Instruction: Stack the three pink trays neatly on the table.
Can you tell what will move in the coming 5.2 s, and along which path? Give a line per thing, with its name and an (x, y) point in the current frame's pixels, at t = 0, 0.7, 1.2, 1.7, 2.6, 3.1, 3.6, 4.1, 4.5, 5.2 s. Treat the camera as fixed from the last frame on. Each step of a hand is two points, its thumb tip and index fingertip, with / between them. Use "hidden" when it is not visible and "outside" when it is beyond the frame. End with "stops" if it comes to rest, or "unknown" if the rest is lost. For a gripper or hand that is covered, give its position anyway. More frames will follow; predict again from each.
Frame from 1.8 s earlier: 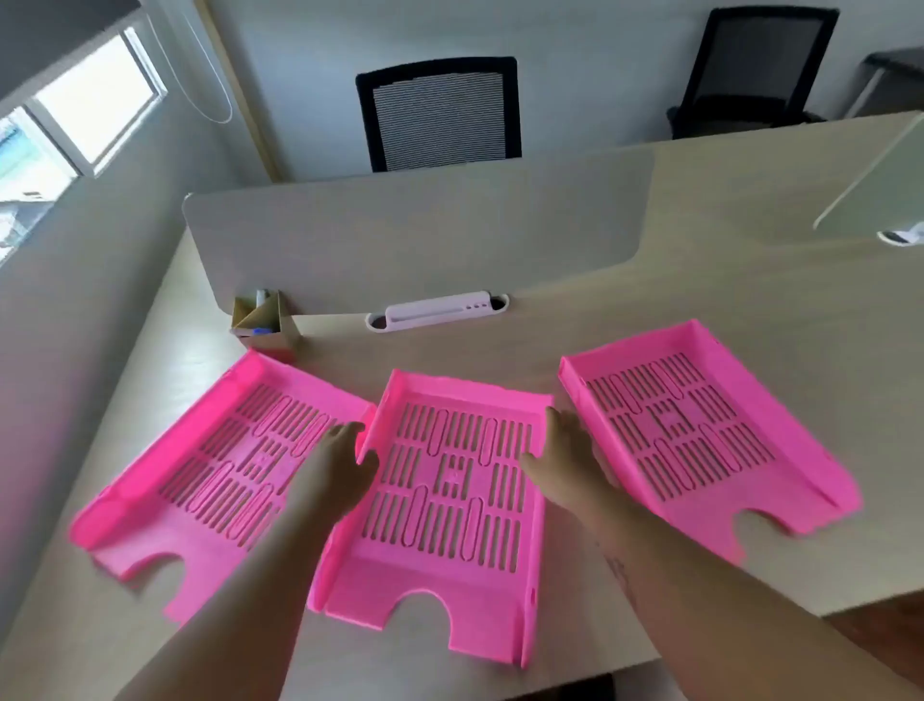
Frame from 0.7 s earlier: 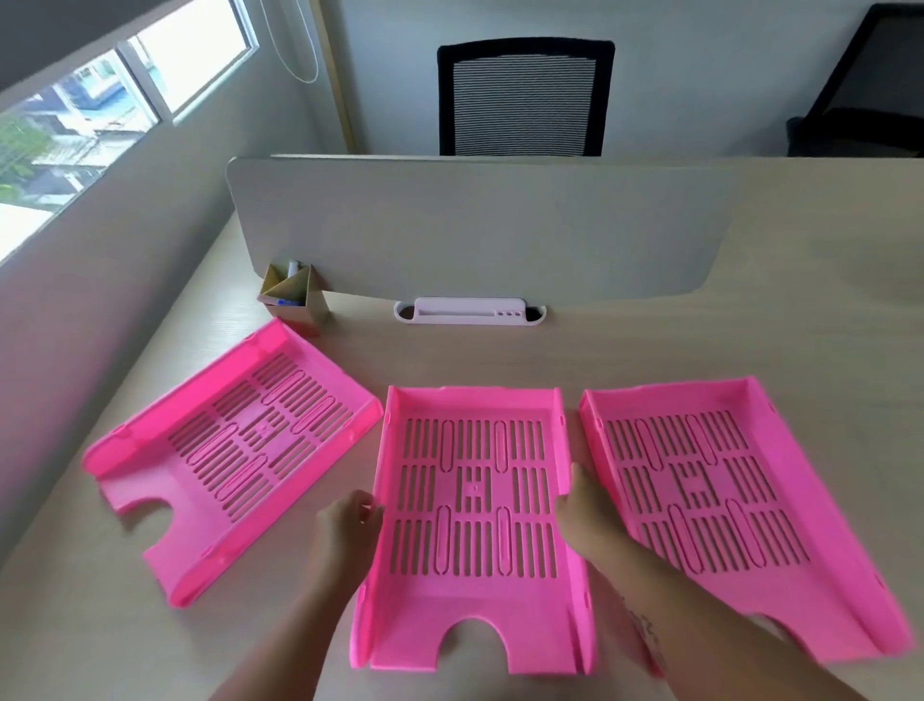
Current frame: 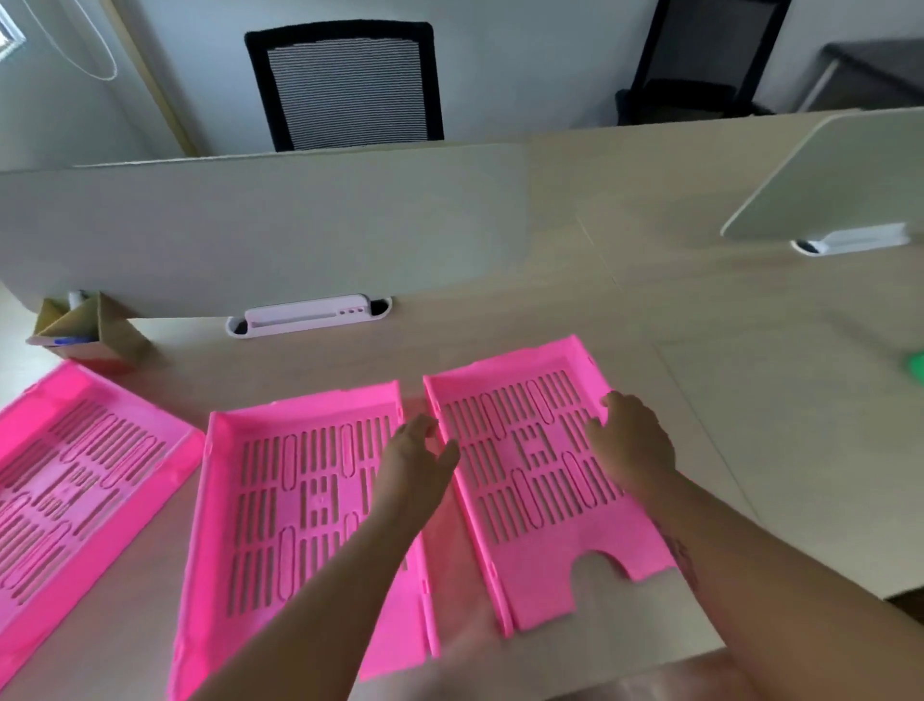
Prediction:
pink plastic letter tray: (537, 465) (514, 447) (317, 509) (314, 513) (358, 464) (375, 453) stops
pink plastic letter tray: (65, 499) (65, 499) (65, 499) (65, 499) (65, 499) (65, 499) (43, 513) (79, 512) (41, 496) (262, 423)
left hand: (453, 440)/(440, 421) (405, 445)/(406, 446) (168, 531)/(175, 520) (171, 541)/(186, 532) (228, 474)/(250, 511) outside outside outside outside (73, 474)/(62, 492)
right hand: (597, 415)/(607, 406) (612, 422)/(635, 438) (420, 478)/(429, 493) (409, 489)/(418, 509) (442, 440)/(445, 446) (180, 375)/(191, 371) (108, 487)/(97, 506) (132, 508)/(128, 506) (118, 452)/(121, 460) (359, 339)/(365, 343)

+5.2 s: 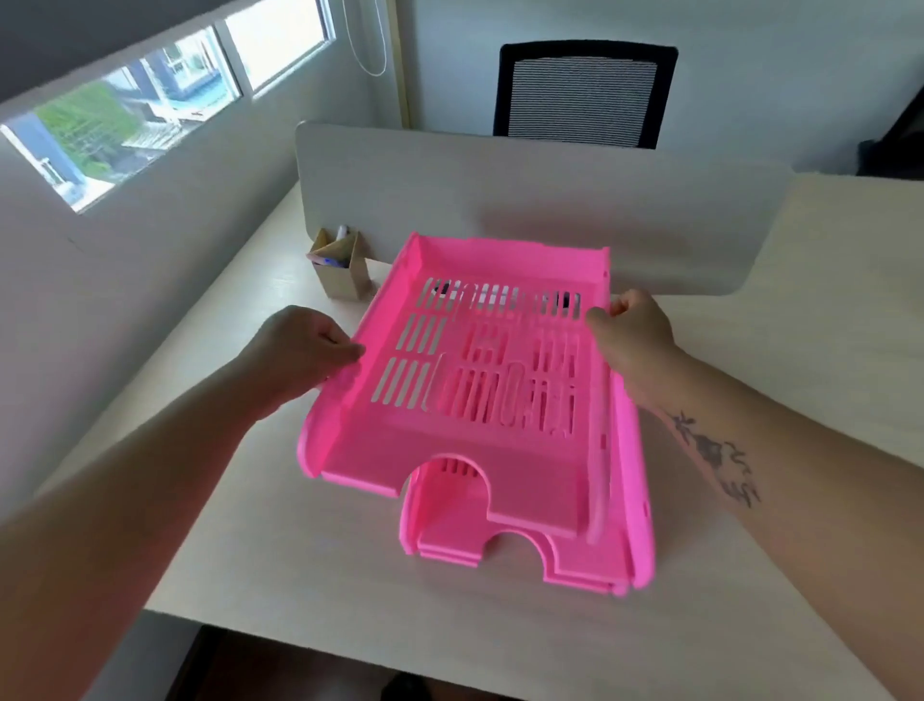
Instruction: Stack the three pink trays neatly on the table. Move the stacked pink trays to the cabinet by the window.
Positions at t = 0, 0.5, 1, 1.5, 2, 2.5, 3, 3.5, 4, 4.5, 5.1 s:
pink plastic letter tray: (513, 523) (513, 523) (513, 523) (513, 523) (513, 523) (521, 535) (523, 530) (530, 498) (320, 559) outside hidden
pink plastic letter tray: (614, 484) (614, 484) (614, 484) (614, 484) (614, 484) (524, 534) (524, 529) (541, 500) (279, 696) hidden hidden
pink plastic letter tray: (476, 364) (527, 409) (533, 409) (535, 406) (538, 408) (533, 415) (532, 418) (553, 387) (95, 594) hidden hidden
left hand: (358, 352)/(350, 363) (412, 404)/(401, 415) (430, 399)/(418, 412) (432, 400)/(421, 430) (430, 455)/(435, 455) (435, 508)/(437, 495) (431, 497)/(440, 480) (418, 462)/(429, 449) outside unknown
right hand: (598, 311)/(608, 315) (647, 371)/(648, 368) (654, 368)/(656, 369) (647, 360)/(645, 366) (636, 414)/(638, 406) (631, 534)/(631, 528) (622, 528)/(614, 520) (689, 488)/(654, 471) (460, 553)/(422, 521) unknown

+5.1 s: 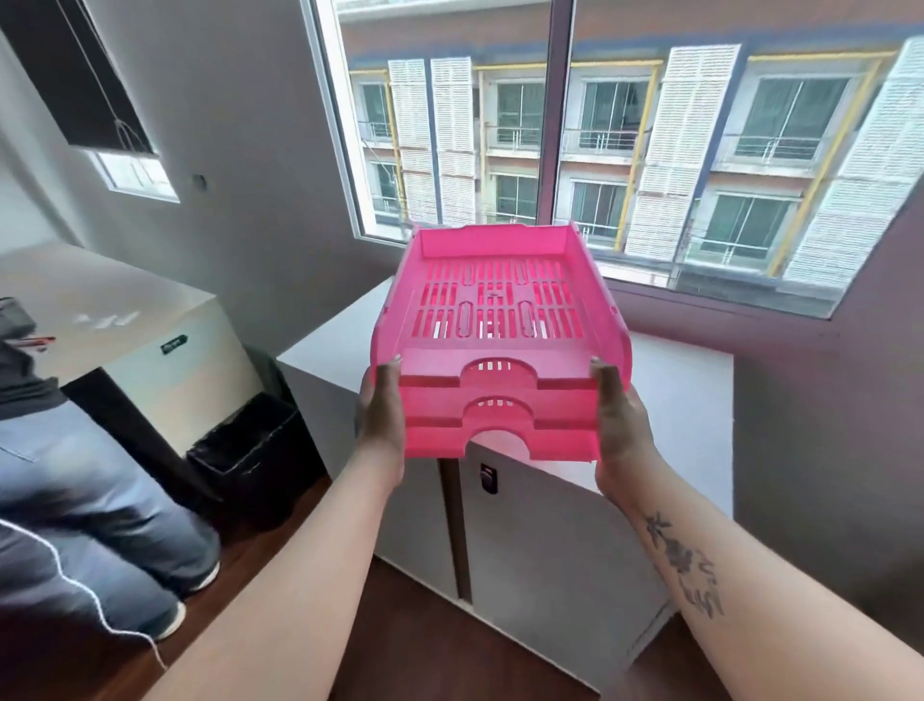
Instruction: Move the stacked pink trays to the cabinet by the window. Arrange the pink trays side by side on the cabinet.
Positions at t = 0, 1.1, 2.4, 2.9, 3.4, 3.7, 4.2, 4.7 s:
pink plastic letter tray: (498, 434) (527, 450) stops
pink plastic letter tray: (498, 400) (535, 375) (535, 375) (535, 375) (537, 349) (530, 343) (520, 329) (619, 342)
pink plastic letter tray: (495, 301) (532, 309) (396, 315) stops
left hand: (395, 352)/(411, 354) (457, 299)/(469, 301) (334, 299)/(345, 302) (389, 236)/(392, 238) (461, 319)/(467, 326) (454, 303)/(455, 314) (454, 286)/(451, 298) (540, 297)/(531, 291)
right hand: (591, 357)/(579, 363) (600, 303)/(591, 308) (424, 325)/(440, 318) (459, 240)/(476, 237) (602, 343)/(593, 355) (591, 349)/(574, 356) (574, 332)/(562, 337) (700, 351)/(687, 354)

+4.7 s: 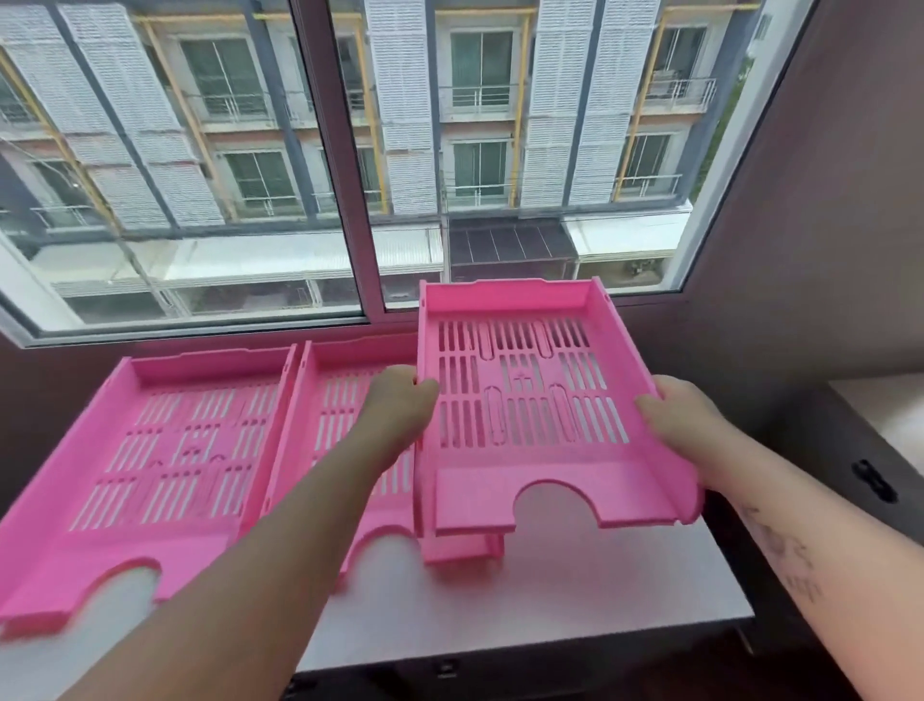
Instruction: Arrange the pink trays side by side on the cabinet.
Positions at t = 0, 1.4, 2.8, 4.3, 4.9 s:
pink plastic letter tray: (346, 441) (346, 441) (379, 440) (361, 441) (372, 439)
pink plastic letter tray: (531, 397) (564, 426) (573, 421) stops
left hand: (424, 386)/(415, 391) (521, 455)/(474, 419) (479, 512)/(479, 471) (227, 479)/(234, 459) (275, 473)/(261, 432)
right hand: (646, 398)/(625, 399) (625, 445)/(626, 407) (511, 467)/(496, 444) (355, 469)/(376, 422) (491, 470)/(491, 409)

